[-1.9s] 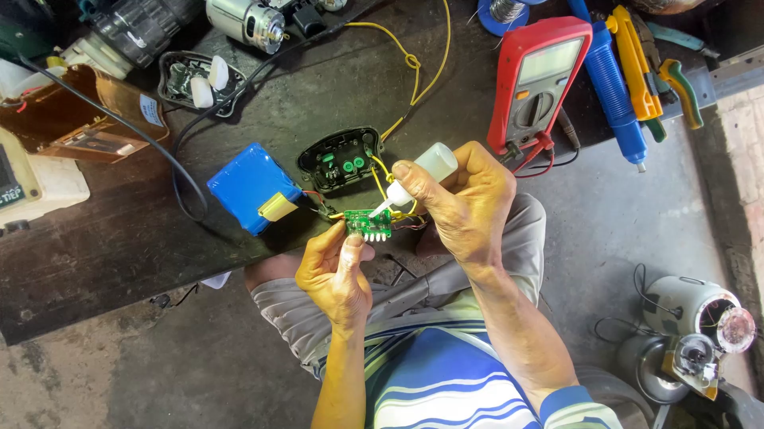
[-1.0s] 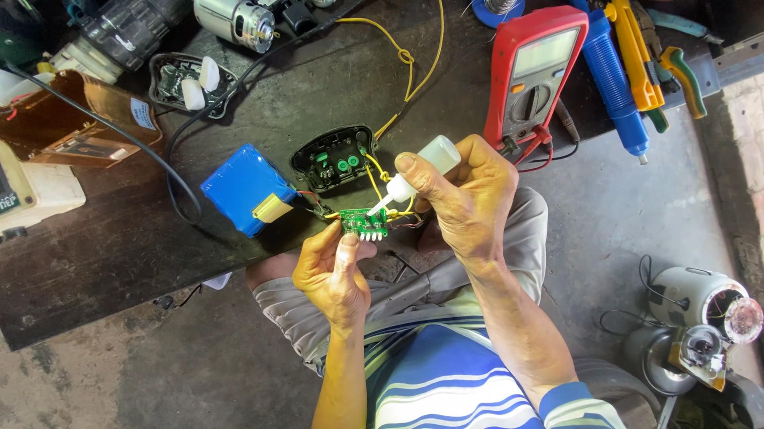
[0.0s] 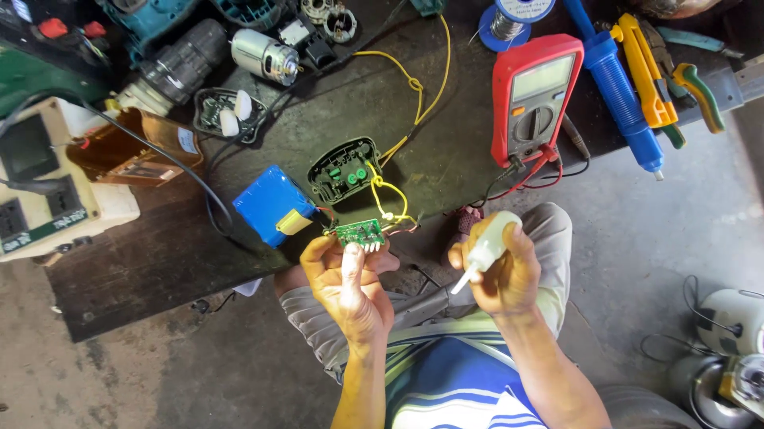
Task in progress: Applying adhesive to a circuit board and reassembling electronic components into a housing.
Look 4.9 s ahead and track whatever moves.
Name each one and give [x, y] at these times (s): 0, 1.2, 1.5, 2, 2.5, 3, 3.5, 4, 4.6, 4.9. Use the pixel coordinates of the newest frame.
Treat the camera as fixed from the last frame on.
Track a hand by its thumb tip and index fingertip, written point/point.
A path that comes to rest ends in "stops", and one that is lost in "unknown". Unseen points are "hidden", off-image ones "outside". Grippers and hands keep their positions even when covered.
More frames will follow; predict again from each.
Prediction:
small white glue bottle: [491, 245] [502, 256] [501, 256] [499, 256] [502, 257] [504, 256] [505, 256] [506, 256] [504, 258] [499, 260]
left hand: [354, 246]/[330, 238] [356, 240]/[337, 228] [360, 239]/[338, 224] [358, 239]/[337, 226] [357, 238]/[337, 226] [356, 238]/[337, 227] [358, 238]/[336, 227] [357, 238]/[336, 227] [356, 252]/[342, 208] [354, 251]/[344, 213]
right hand: [518, 226]/[487, 249] [523, 241]/[498, 260] [522, 239]/[496, 257] [518, 239]/[496, 257] [523, 240]/[497, 257] [524, 239]/[499, 257] [525, 240]/[500, 258] [528, 238]/[502, 257] [525, 242]/[500, 263] [519, 243]/[497, 264]

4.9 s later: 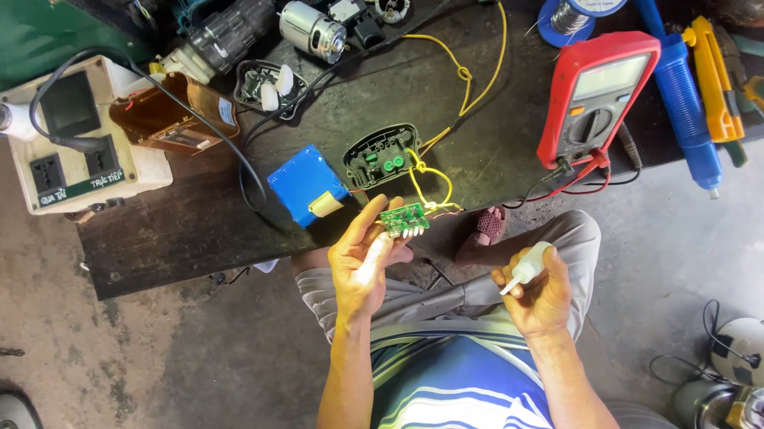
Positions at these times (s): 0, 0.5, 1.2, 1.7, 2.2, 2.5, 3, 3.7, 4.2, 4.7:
left hand: [387, 238]/[379, 199] [393, 239]/[369, 198] [396, 239]/[361, 198] [396, 241]/[369, 202] [406, 238]/[386, 208] [405, 227]/[388, 207] [406, 226]/[388, 211] [410, 241]/[388, 199] stops

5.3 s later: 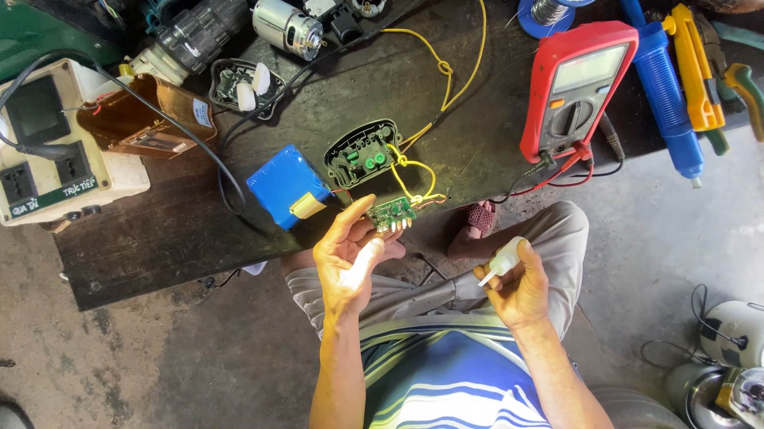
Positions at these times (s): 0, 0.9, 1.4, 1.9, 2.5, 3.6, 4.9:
small white glue bottle: [506, 257] [506, 257] [505, 255] [501, 251] [503, 249] [507, 252] [499, 237]
green circuit board: [390, 212] [388, 215] [382, 219] [375, 240] [376, 244] [383, 229] [389, 238]
left hand: [381, 242]/[371, 200] [382, 239]/[364, 207] [368, 232]/[368, 220] [383, 265]/[342, 242] [367, 250]/[365, 252] [362, 249]/[363, 236] [378, 249]/[366, 234]
right hand: [529, 244]/[506, 260] [528, 242]/[506, 259] [528, 240]/[508, 258] [517, 236]/[504, 252] [519, 234]/[506, 251] [528, 242]/[500, 232] [498, 260]/[494, 232]

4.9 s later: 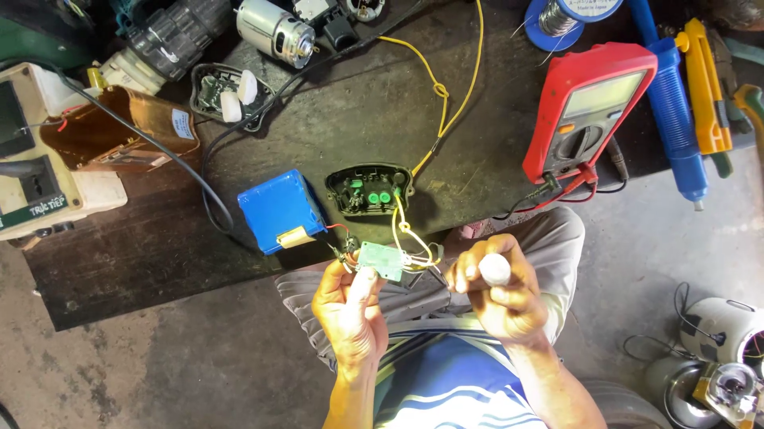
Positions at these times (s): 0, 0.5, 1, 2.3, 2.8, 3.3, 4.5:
right hand: [495, 294]/[490, 263] [501, 289]/[477, 254] [491, 306]/[480, 273] [509, 300]/[486, 266] [513, 299]/[485, 265] [512, 295]/[483, 263] [503, 294]/[478, 269]

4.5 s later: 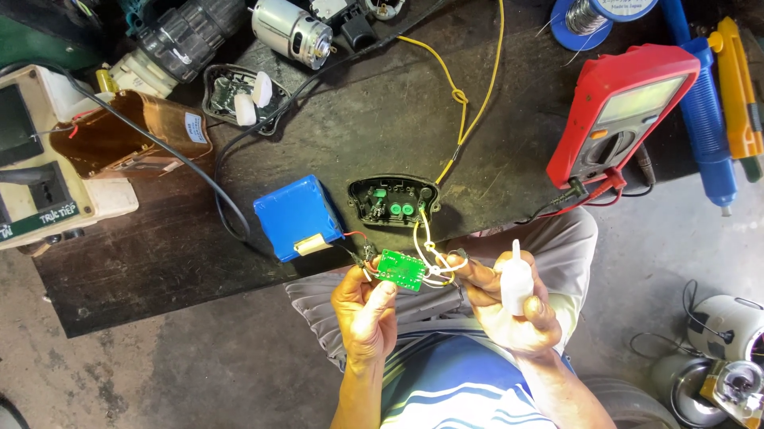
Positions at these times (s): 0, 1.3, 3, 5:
small white glue bottle: [517, 282] [515, 283] [542, 305] hidden
left hand: [391, 286]/[381, 264] [389, 287]/[379, 266] [379, 315]/[381, 300] unknown
right hand: [527, 305]/[500, 278] [525, 305]/[500, 275] [537, 335]/[529, 297] outside

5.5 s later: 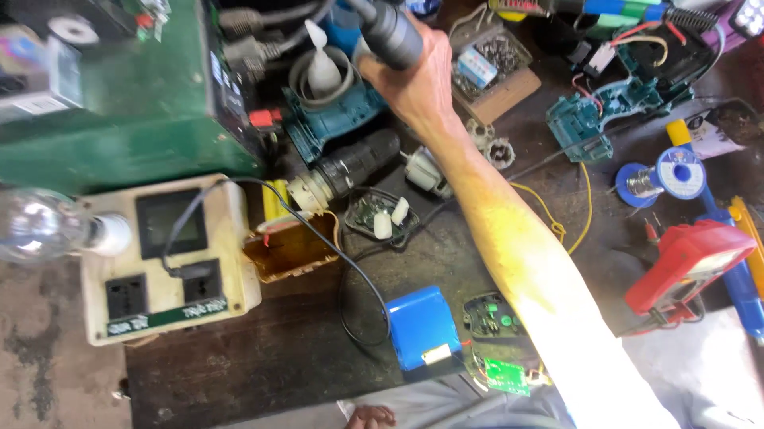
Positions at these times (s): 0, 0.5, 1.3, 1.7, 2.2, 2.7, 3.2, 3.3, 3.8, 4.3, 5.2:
black plastic housing cover: [492, 317] [492, 317] [501, 313] [517, 351] [512, 371] [504, 370] [512, 370] [512, 371] [523, 376] stops
right hand: [369, 62]/[393, 54] [487, 167]/[487, 154] [567, 328]/[563, 303] [591, 364]/[597, 356] [588, 382]/[593, 367] [575, 383]/[575, 361] [582, 395]/[585, 369] [581, 393]/[586, 369] [588, 397]/[593, 376] [584, 390]/[595, 371] [589, 391]/[598, 381]

